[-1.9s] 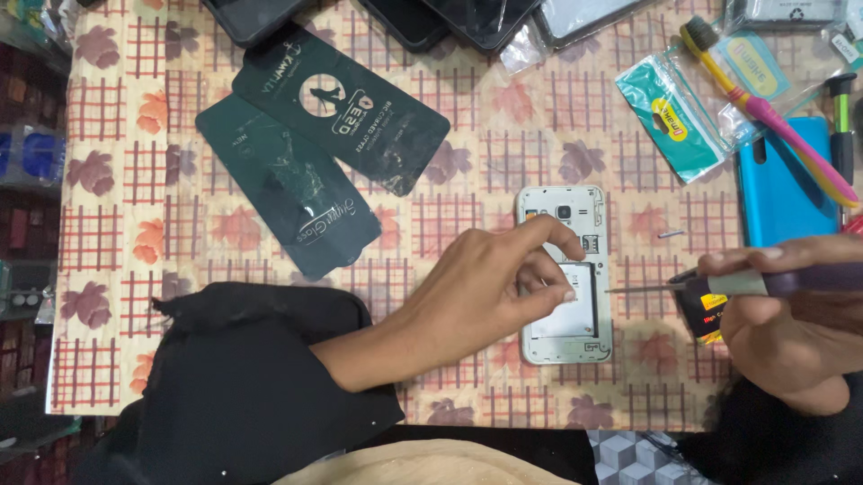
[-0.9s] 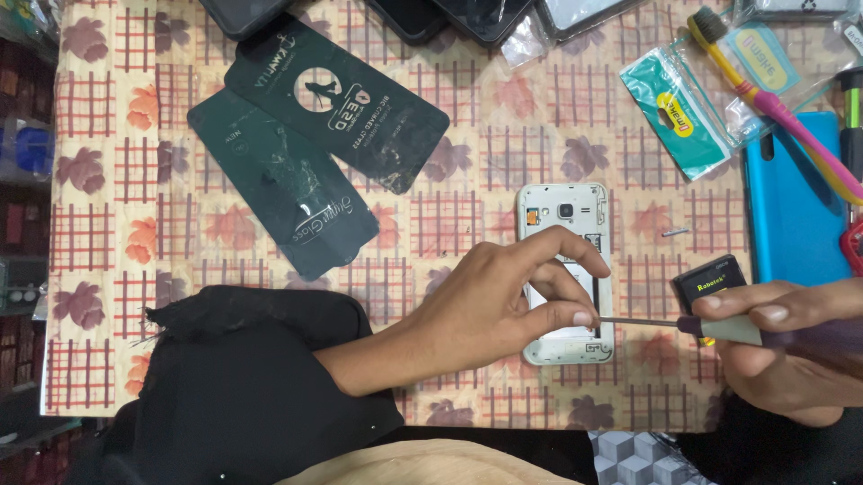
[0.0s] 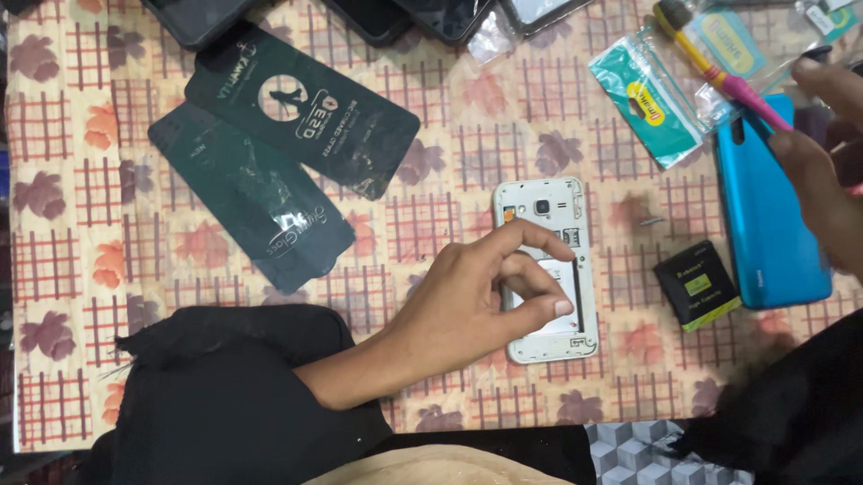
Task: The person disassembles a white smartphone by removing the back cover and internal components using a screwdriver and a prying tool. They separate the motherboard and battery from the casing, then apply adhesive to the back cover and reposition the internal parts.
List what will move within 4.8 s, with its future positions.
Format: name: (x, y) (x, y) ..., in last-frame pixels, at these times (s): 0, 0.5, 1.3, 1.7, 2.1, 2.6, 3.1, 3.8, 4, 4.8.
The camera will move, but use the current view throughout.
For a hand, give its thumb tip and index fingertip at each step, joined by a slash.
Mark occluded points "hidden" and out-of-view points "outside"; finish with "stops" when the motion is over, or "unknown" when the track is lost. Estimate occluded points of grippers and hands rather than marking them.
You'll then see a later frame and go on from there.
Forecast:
purple and grey screwdriver: (743, 272) (757, 166) (684, 213) stops
green and black screwdriver: (806, 127) (806, 127) (862, 156) (764, 333) (742, 348) (740, 354) (735, 356) (737, 364) (735, 360) (742, 277)
left hand: (551, 311)/(557, 265) (539, 306)/(541, 258) (539, 291)/(539, 246) (549, 305)/(550, 258) (555, 311)/(558, 262) (549, 314)/(556, 267) (556, 315)/(563, 272) (553, 319)/(560, 275) (556, 323)/(567, 275) (522, 247)/(527, 222)
right hand: (790, 153)/(812, 107) (760, 142)/(768, 90) (834, 170)/(833, 160) (751, 317)/(830, 277) (733, 329)/(748, 307) (743, 338)/(745, 310) (734, 352)/(749, 307) (667, 355)/(681, 320) (656, 348)/(666, 322) (663, 267)/(724, 234)

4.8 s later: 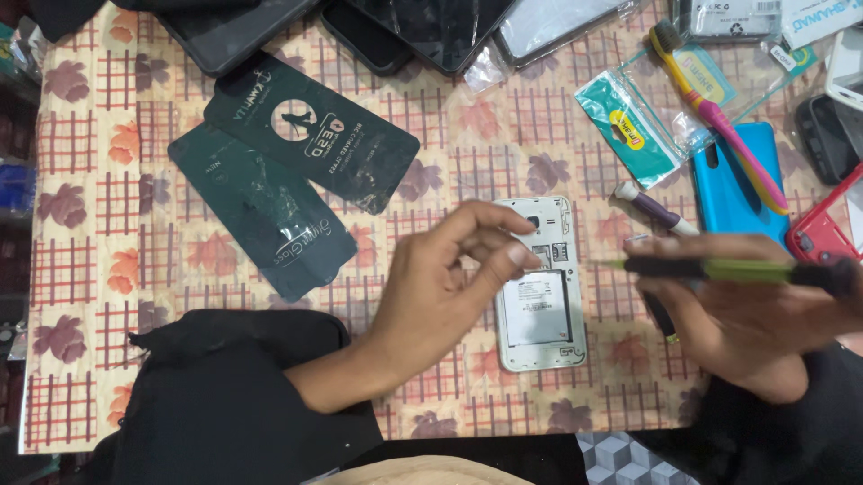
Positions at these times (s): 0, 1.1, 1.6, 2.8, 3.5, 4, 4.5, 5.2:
green and black screwdriver: (721, 269) (652, 273) (647, 295) (673, 279) (669, 266) (674, 265) (712, 262) (634, 204)
left hand: (521, 254)/(525, 232) (509, 248)/(518, 221) (395, 215)/(414, 195) (454, 260)/(448, 265) (457, 261)/(457, 254) (461, 260)/(461, 253) (483, 254)/(491, 248) (450, 247)/(459, 238)
right hand: (653, 277)/(708, 243) (623, 291)/(704, 240) (601, 308)/(647, 268) (634, 293)/(638, 274) (610, 288)/(647, 239) (625, 296)/(652, 248) (627, 263)/(708, 231) (595, 213)/(643, 172)

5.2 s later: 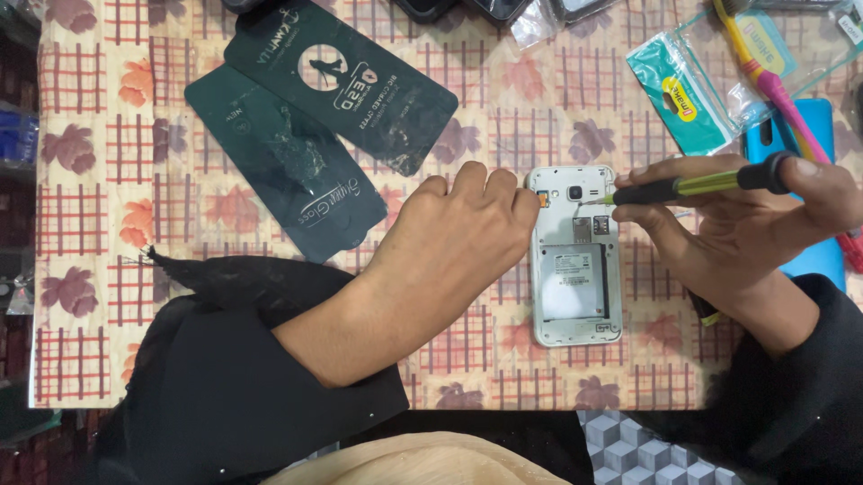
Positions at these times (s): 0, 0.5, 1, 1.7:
green and black screwdriver: (685, 187) (682, 195) (652, 194) (673, 185)
left hand: (475, 224)/(486, 215) (476, 225)/(484, 213) (465, 228)/(477, 214) (455, 207)/(458, 209)
right hand: (634, 196)/(706, 151) (626, 204)/(705, 141) (604, 215)/(700, 173) (635, 203)/(753, 181)

